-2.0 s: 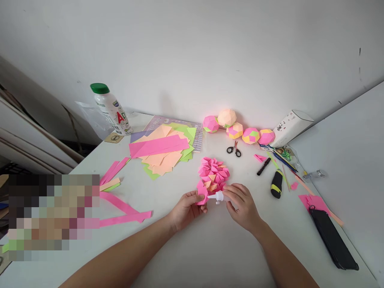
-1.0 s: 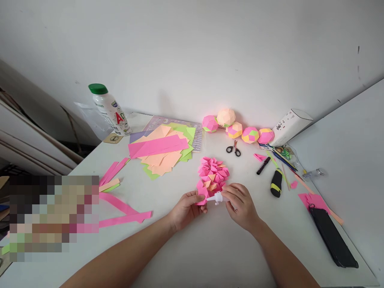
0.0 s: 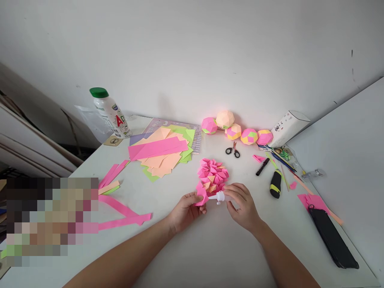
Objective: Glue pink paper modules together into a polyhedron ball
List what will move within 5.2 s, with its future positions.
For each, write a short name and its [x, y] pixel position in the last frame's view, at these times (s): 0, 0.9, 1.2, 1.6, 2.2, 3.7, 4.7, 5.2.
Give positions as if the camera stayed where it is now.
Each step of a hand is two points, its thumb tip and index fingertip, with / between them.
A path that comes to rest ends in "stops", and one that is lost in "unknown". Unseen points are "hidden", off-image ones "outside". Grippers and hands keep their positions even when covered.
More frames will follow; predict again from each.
small translucent glue bottle: [222, 196] [242, 181] [246, 186] stops
folded pink paper module: hidden [219, 196] [219, 196] [215, 199] [215, 200] [216, 203] stops
right hand: [232, 198]/[222, 193] [245, 186]/[244, 179] [227, 193]/[225, 190] [220, 200]/[220, 203] [218, 201]/[218, 205] [218, 202]/[221, 209] stops

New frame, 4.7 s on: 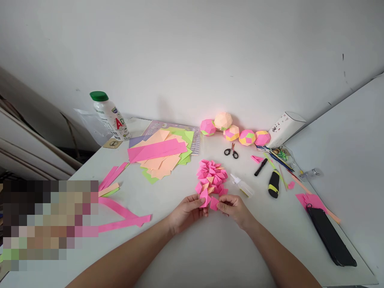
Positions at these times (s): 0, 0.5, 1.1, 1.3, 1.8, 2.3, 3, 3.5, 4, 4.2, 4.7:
folded pink paper module: [214, 203] [214, 203] [214, 203] [214, 202] [214, 203] [212, 205] [212, 207] [211, 208] stops

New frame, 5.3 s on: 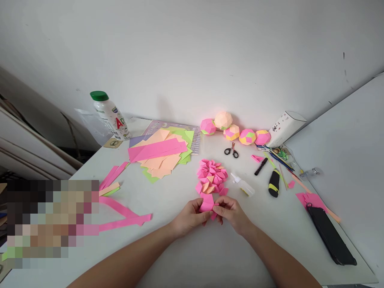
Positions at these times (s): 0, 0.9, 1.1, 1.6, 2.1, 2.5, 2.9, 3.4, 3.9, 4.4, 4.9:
small translucent glue bottle: [244, 186] [239, 181] [239, 181] [222, 195] [219, 198] stops
pink paper module assembly: [207, 203] [203, 202] [202, 202] [201, 199] stops
left hand: [215, 212]/[214, 212] [207, 205]/[206, 204] [206, 204]/[206, 202] [205, 202]/[207, 200] [205, 200]/[204, 201] stops
right hand: [214, 206]/[216, 210] [234, 187]/[233, 182] [241, 189]/[238, 178] [231, 198]/[220, 192] [229, 200]/[217, 197] [228, 198]/[217, 199] [226, 198]/[217, 200] stops

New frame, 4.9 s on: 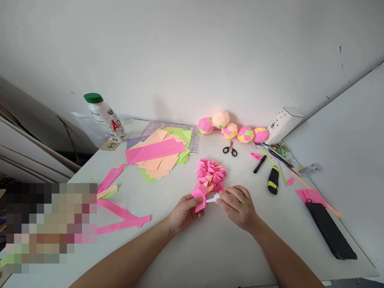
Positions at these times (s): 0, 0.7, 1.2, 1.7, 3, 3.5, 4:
small translucent glue bottle: [218, 198] [218, 198] [216, 203] [240, 180] [242, 184] stops
folded pink paper module: [222, 190] [222, 190] [222, 190] [222, 190] [219, 200] [216, 204] [214, 203]
left hand: [205, 199]/[203, 202] [206, 200]/[203, 203] [203, 199]/[203, 199] [197, 201]/[200, 201] [203, 199]/[203, 201] stops
right hand: [223, 198]/[218, 201] [223, 198]/[217, 203] [225, 201]/[217, 206] [241, 184]/[239, 175] [220, 197]/[219, 198] [217, 201]/[217, 200] [216, 201]/[216, 200]

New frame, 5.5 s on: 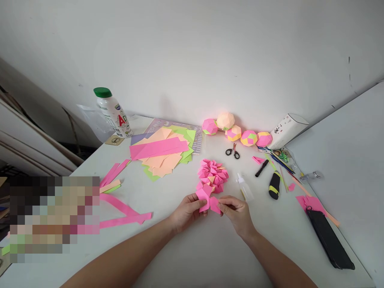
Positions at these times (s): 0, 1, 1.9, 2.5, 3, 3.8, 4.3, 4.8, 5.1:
small translucent glue bottle: [245, 187] [245, 187] [245, 187] [245, 187] [242, 183] [240, 192] [236, 196] [236, 198] [236, 201]
pink paper module assembly: [204, 198] [206, 203] [205, 204] [207, 205] [213, 225] [207, 206] stops
folded pink paper module: [214, 206] [214, 211] [212, 214] [212, 217] hidden hidden hidden hidden hidden
left hand: [209, 200]/[209, 202] [211, 203]/[211, 208] [212, 205]/[216, 209] [214, 210]/[214, 212] [214, 237]/[212, 237] [209, 208]/[210, 207] [208, 205]/[208, 208] [209, 207]/[210, 208] [210, 207]/[211, 208]
right hand: [219, 204]/[217, 205] [216, 208]/[216, 209] [215, 207]/[214, 206] [213, 209]/[216, 217] [239, 191]/[242, 180] [241, 194]/[241, 186] [237, 197]/[236, 188] [235, 199]/[235, 191] [235, 204]/[234, 194]

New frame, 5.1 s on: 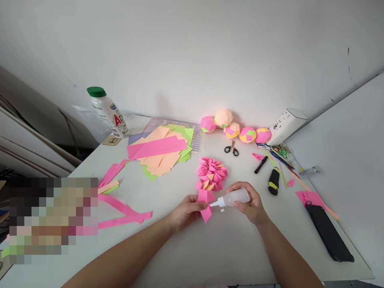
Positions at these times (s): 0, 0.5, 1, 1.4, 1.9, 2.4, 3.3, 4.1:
right hand: [234, 201]/[233, 191] [235, 203]/[234, 191] [235, 205]/[234, 193] [235, 200]/[232, 192] [236, 199]/[233, 193] [236, 201]/[234, 195] [237, 195]/[233, 192] [236, 191]/[233, 189]

